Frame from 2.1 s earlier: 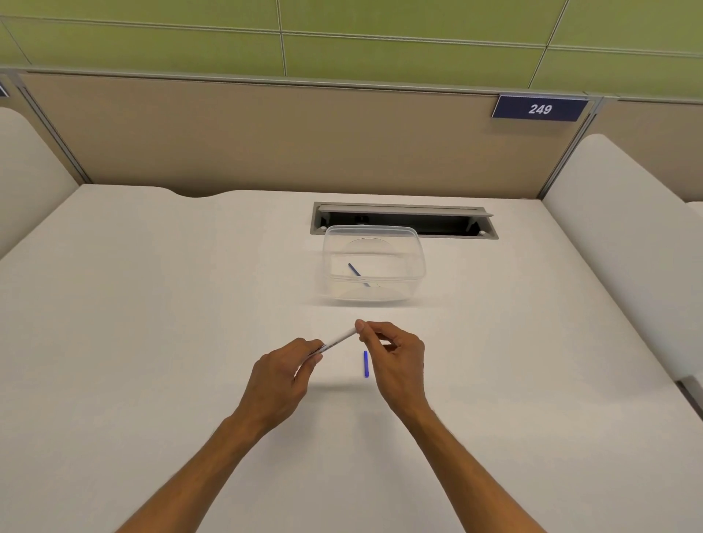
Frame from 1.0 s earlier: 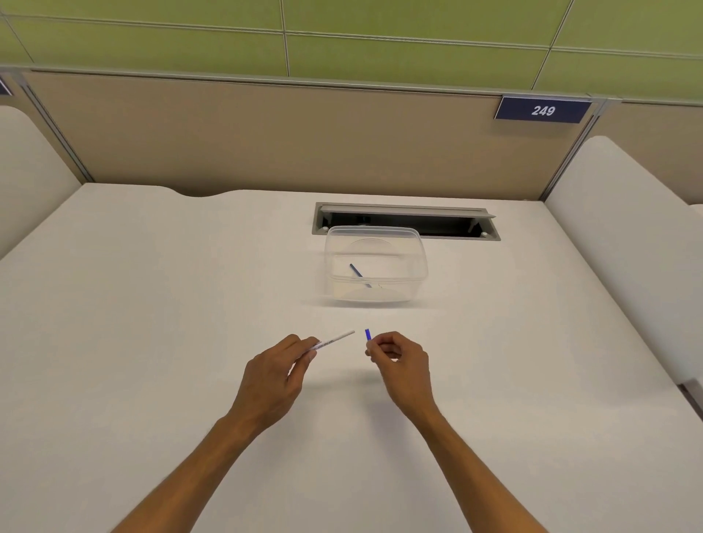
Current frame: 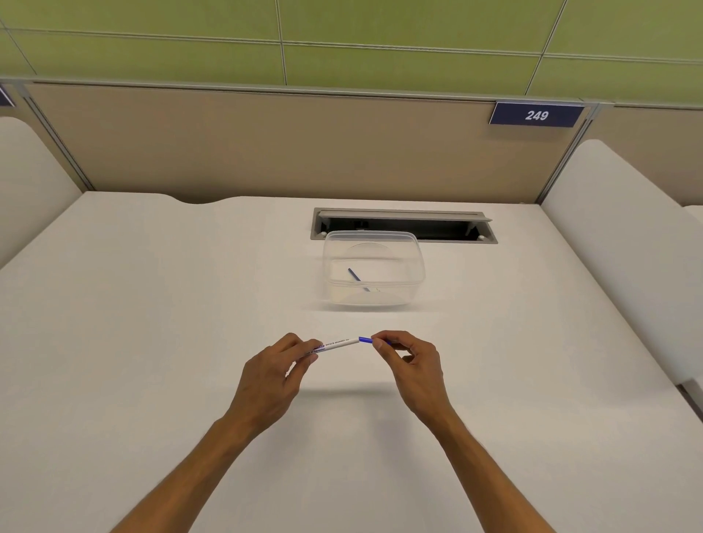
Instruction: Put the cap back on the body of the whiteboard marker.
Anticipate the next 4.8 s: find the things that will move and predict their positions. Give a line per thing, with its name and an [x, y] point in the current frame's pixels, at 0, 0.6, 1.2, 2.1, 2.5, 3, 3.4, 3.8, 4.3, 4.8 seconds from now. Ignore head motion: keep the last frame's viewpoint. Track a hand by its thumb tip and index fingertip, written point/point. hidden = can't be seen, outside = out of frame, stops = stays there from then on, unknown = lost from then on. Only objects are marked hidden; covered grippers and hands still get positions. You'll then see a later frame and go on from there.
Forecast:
right hand: [377, 341]/[373, 340] [381, 344]/[371, 338] [373, 336]/[369, 354] [368, 345]/[365, 348] [371, 336]/[372, 363] [368, 349]/[365, 351] [373, 336]/[371, 380] [368, 346]/[365, 350] [373, 335]/[374, 378] [373, 339]/[374, 366]

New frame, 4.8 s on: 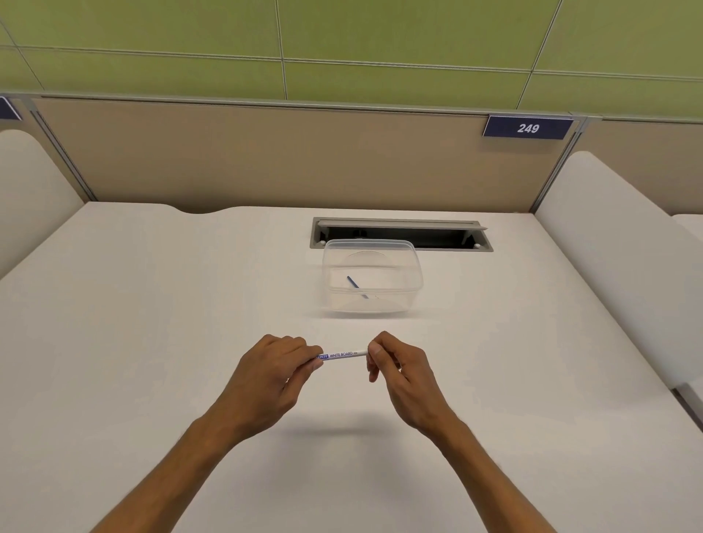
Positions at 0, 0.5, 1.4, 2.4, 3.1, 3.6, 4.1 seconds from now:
white whiteboard marker body: [339, 356] [337, 355] [337, 351] [339, 351] [341, 332] [358, 312] [367, 303]
left hand: [317, 360]/[319, 361] [315, 357]/[318, 361] [313, 356]/[315, 356] [317, 354]/[316, 356] [317, 334]/[317, 335] [332, 316]/[332, 321] [350, 305]/[345, 312]
right hand: [373, 343]/[374, 370] [369, 347]/[365, 354] [365, 346]/[368, 355] [369, 334]/[384, 376] [378, 322]/[380, 347] [395, 303]/[392, 317] [406, 297]/[409, 316]

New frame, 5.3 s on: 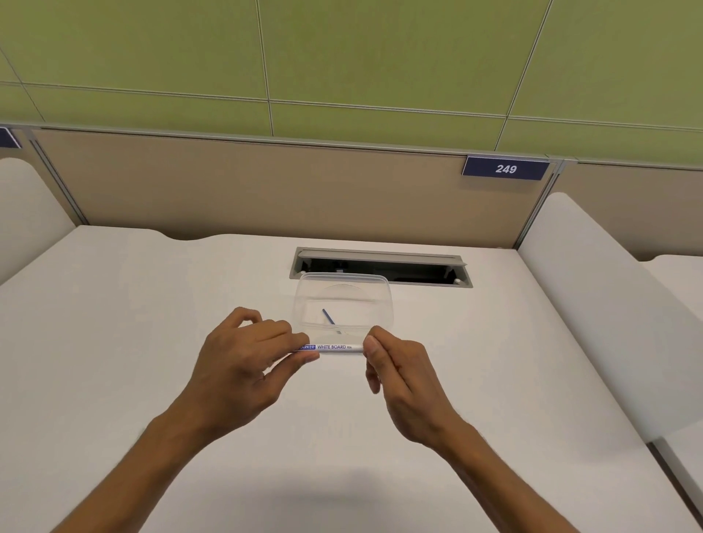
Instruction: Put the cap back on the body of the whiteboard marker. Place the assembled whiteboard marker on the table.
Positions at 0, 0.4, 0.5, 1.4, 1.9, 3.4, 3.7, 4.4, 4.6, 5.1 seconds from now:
white whiteboard marker body: [328, 347] [326, 348] [324, 346] [321, 348] [322, 353] [326, 337] [325, 333] [342, 355] [345, 365] [356, 370]
blue marker cap: hidden hidden hidden hidden hidden hidden hidden [308, 412] [323, 425] [340, 427]
left hand: [311, 348]/[302, 348] [308, 353]/[301, 355] [303, 352]/[301, 357] [302, 353]/[288, 348] [302, 357]/[299, 372] [305, 339]/[288, 338] [307, 337]/[292, 333] [339, 375]/[342, 372] [348, 383]/[349, 380] [353, 398]/[358, 393]
right hand: [368, 335]/[378, 372] [367, 336]/[374, 369] [369, 339]/[369, 356] [361, 334]/[372, 371] [371, 333]/[373, 353] [365, 322]/[378, 358] [363, 318]/[363, 359] [369, 310]/[348, 320] [367, 310]/[342, 324] [366, 317]/[362, 364]

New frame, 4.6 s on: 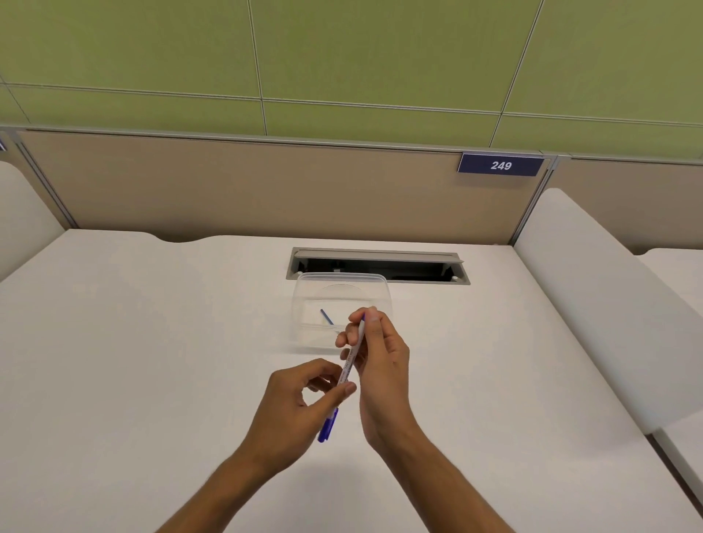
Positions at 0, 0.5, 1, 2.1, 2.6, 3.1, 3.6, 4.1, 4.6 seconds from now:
white whiteboard marker body: [348, 366] [359, 371] [368, 374] hidden hidden [345, 382] [353, 391] [339, 418] [333, 416]
blue marker cap: [327, 428] [344, 429] hidden [351, 419] [329, 407] [308, 395] [328, 376] stops
left hand: [352, 385]/[352, 381] [356, 399]/[361, 394] [306, 429]/[293, 402] [295, 437]/[286, 398] stops
right hand: [369, 309]/[344, 324] [368, 317]/[365, 365] [369, 364]/[373, 386] [364, 380]/[362, 404] [357, 380]/[358, 402] [376, 358]/[353, 374] [357, 398]/[355, 396] [341, 432]/[348, 436] [328, 408]/[342, 420]

